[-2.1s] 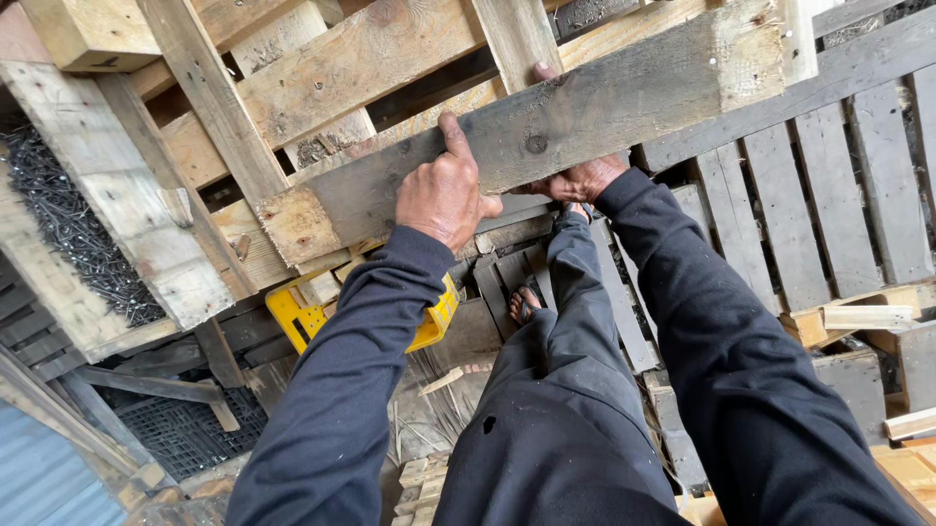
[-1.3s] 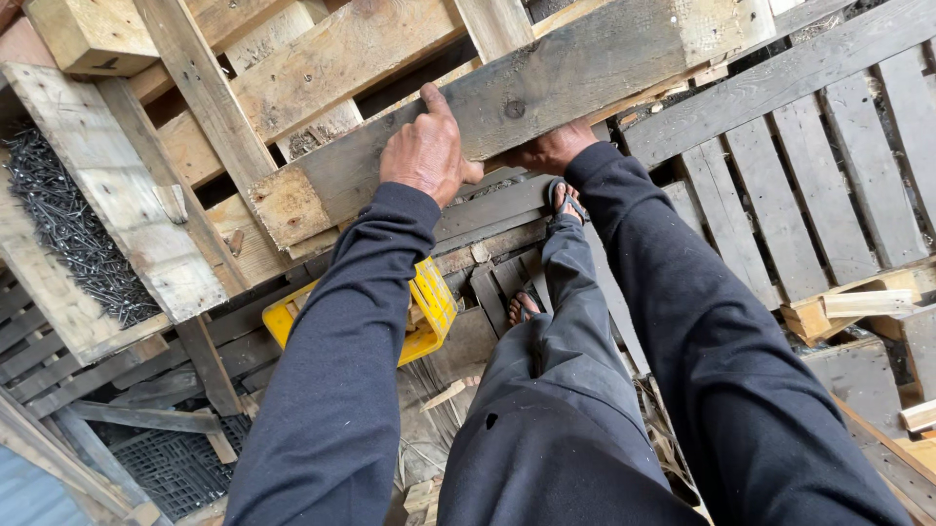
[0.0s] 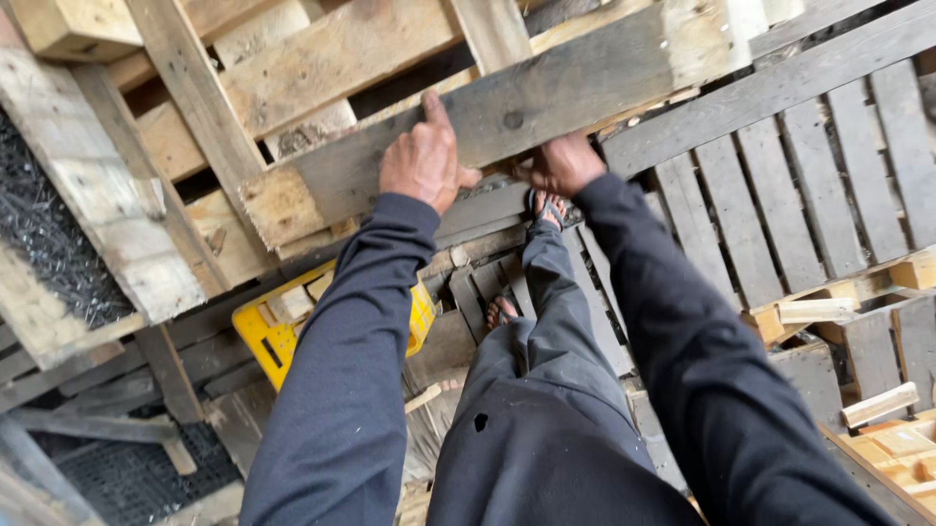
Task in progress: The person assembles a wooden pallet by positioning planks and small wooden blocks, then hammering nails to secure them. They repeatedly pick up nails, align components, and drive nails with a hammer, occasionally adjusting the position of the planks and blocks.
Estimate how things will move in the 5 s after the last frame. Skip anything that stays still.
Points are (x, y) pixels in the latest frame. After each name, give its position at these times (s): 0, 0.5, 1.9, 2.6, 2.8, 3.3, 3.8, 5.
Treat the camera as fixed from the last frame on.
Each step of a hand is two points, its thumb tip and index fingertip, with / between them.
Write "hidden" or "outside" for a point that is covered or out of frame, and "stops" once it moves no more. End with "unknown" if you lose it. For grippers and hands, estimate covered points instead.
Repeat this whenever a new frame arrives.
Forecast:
grey weathered plank with pale ends: (505, 117) (496, 130) (492, 231) (466, 113) stops
claw hammer with black grip: hidden outside outside outside outside outside (603, 278) (601, 167)
handful of nails: hidden hidden hidden (405, 121) (401, 130) (398, 143) (481, 120) (476, 111)
left hand: (482, 170)/(421, 86) (479, 190)/(420, 104) (485, 250)/(418, 195) (388, 102)/(397, 74) (391, 115)/(401, 102) (387, 127)/(397, 124) (513, 118)/(509, 108) (492, 98)/(496, 71)
right hand: (501, 170)/(509, 130) (622, 144)/(626, 129) (579, 250)/(576, 248) (589, 22)/outside outside (585, 135)/(620, 107) (574, 338)/(587, 338) (618, 264)/(623, 271)

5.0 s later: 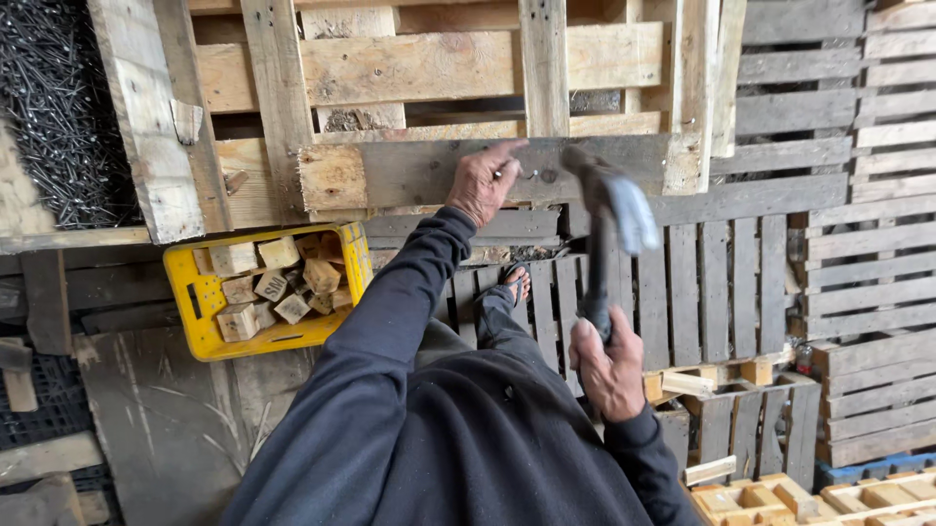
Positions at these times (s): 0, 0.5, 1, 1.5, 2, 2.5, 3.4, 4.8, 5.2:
grey weathered plank with pale ends: (505, 171) (498, 166) (499, 166) (501, 165) (498, 164) (503, 167) (503, 167) (488, 164) (489, 160)
claw hammer with black grip: (603, 256) (663, 220) (728, 303) (776, 200) (588, 237) (581, 235) (564, 237) (695, 257) (743, 355)
handful of nails: (500, 168) (479, 120) (473, 119) (471, 113) (464, 113) (453, 151) (488, 165) hidden hidden
left hand: (516, 163)/(526, 145) (486, 115)/(482, 108) (478, 109)/(471, 100) (474, 108)/(474, 101) (472, 103)/(462, 94) (447, 116)/(442, 123) (508, 163)/(503, 153) (447, 110)/(443, 118) (444, 108)/(446, 121)
right hand: (581, 319)/(581, 324) (634, 282)/(625, 284) (716, 316)/(703, 300) (689, 291)/(685, 275) (573, 287)/(574, 291) (570, 288)/(568, 294) (556, 293)/(561, 308) (707, 257)/(681, 261) (663, 334)/(655, 297)

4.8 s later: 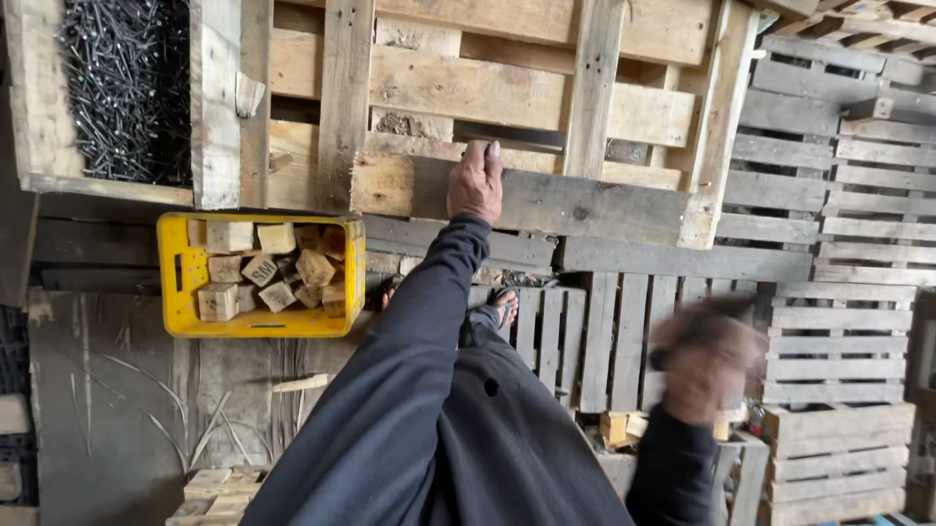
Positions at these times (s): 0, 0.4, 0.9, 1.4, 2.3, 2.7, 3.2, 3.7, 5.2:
claw hammer with black grip: (709, 319) (754, 411) (513, 359) (544, 308) (843, 302) (611, 242) (570, 136) stops
left hand: (497, 146)/(490, 151) (494, 142)/(491, 154) (459, 147)/(454, 152) (469, 143)/(459, 151) (469, 132)/(461, 132) (458, 130)/(451, 109) (447, 109)/(444, 120) (335, 173)/(342, 178) (375, 221)/(366, 132)
right hand: (718, 319)/(694, 319) (679, 383)/(673, 348) (579, 344)/(587, 334) (543, 344)/(552, 341) (755, 326)/(708, 287) (595, 285)/(589, 301) (575, 200)/(592, 178) (425, 271)/(435, 238) (402, 219)/(410, 198)

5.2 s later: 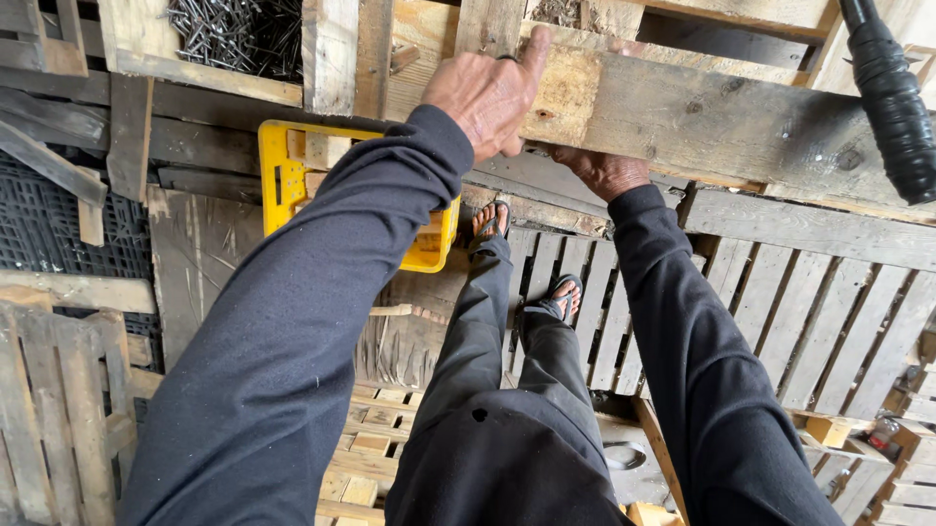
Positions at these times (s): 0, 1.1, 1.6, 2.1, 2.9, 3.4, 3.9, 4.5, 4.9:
grey weathered plank with pale ends: (760, 129) (758, 125) (770, 141) (779, 135) stops
claw hammer with black grip: (875, 51) (875, 51) (875, 51) (872, 26) (737, 196) (660, 199) (687, 174) outside outside
handful of nails: hidden hidden (460, 151) (484, 160) (516, 73) (525, 89) (541, 84) hidden hidden
left hand: (519, 151)/(534, 19) (521, 104)/(498, 63) (439, 107)/(470, 111) (486, 125)/(492, 119) (545, 53)/(541, 50) (557, 67)/(548, 60) (575, 76)/(567, 72) (510, 32)/(517, 22) (493, 47)/(491, 47)
right hand: (547, 151)/(560, 124) (552, 151)/(560, 120) (563, 160)/(576, 131) (853, 118)/(926, 72) (678, 267)/(683, 250) (640, 270)/(650, 266) (665, 255)/(657, 256) (741, 280)/(708, 256) (897, 298)/(827, 252)

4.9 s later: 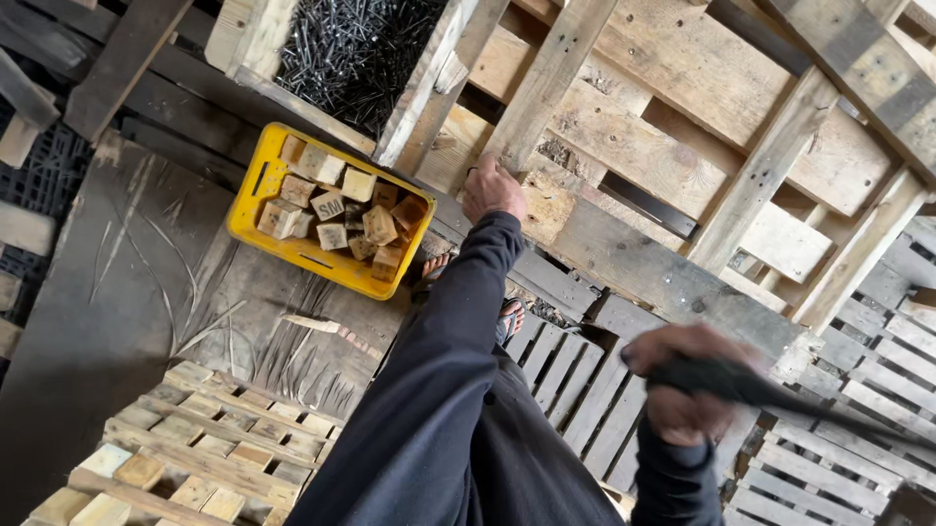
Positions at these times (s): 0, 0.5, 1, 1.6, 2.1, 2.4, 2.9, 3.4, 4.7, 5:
claw hammer with black grip: (782, 402) (842, 426) (869, 412) (563, 272) (580, 310) (578, 317) (570, 331) (642, 361) (548, 313) (570, 293)
left hand: (498, 165)/(495, 162) (495, 163)/(493, 168) (485, 161)/(483, 171) (494, 157)/(493, 163) (530, 208)/(532, 203) (537, 217)/(538, 210) (540, 230)/(543, 221) (542, 180)/(541, 174) (542, 162)/(539, 179) (533, 166)/(529, 176)
right hand: (683, 393)/(661, 363) (767, 420)/(742, 352) (775, 398)/(749, 339) (557, 308)/(554, 314) (559, 333)/(554, 341) (559, 352)/(550, 361) (550, 365)/(543, 370) (584, 396)/(573, 381) (535, 353)/(534, 354) (555, 329)/(554, 341)

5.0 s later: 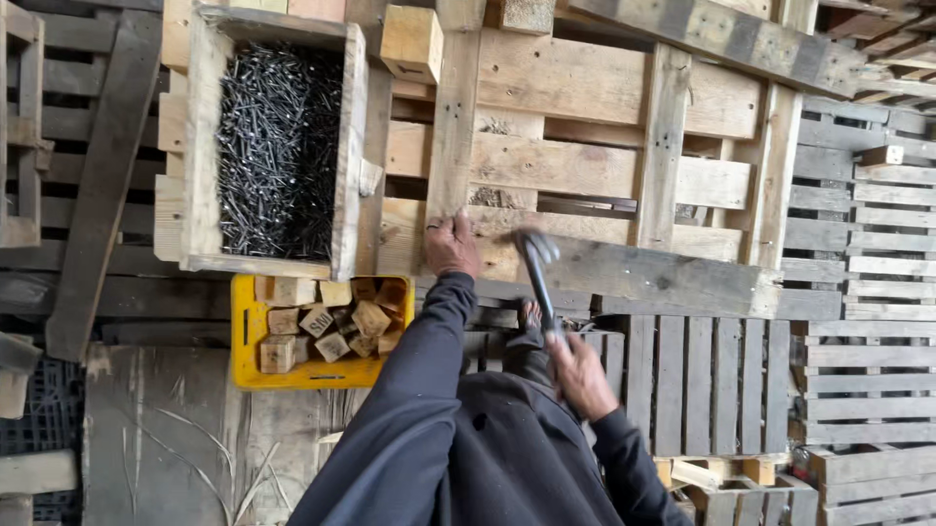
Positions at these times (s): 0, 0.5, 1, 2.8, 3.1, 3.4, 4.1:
claw hammer with black grip: (544, 300) (581, 171) (542, 152) hidden hidden hidden hidden
left hand: (462, 208)/(464, 216) (446, 200)/(441, 213) (368, 244)/(389, 243) outside outside outside outside
right hand: (547, 337)/(552, 347) (613, 204)/(620, 179) (551, 252)/(545, 236) outside outside outside outside

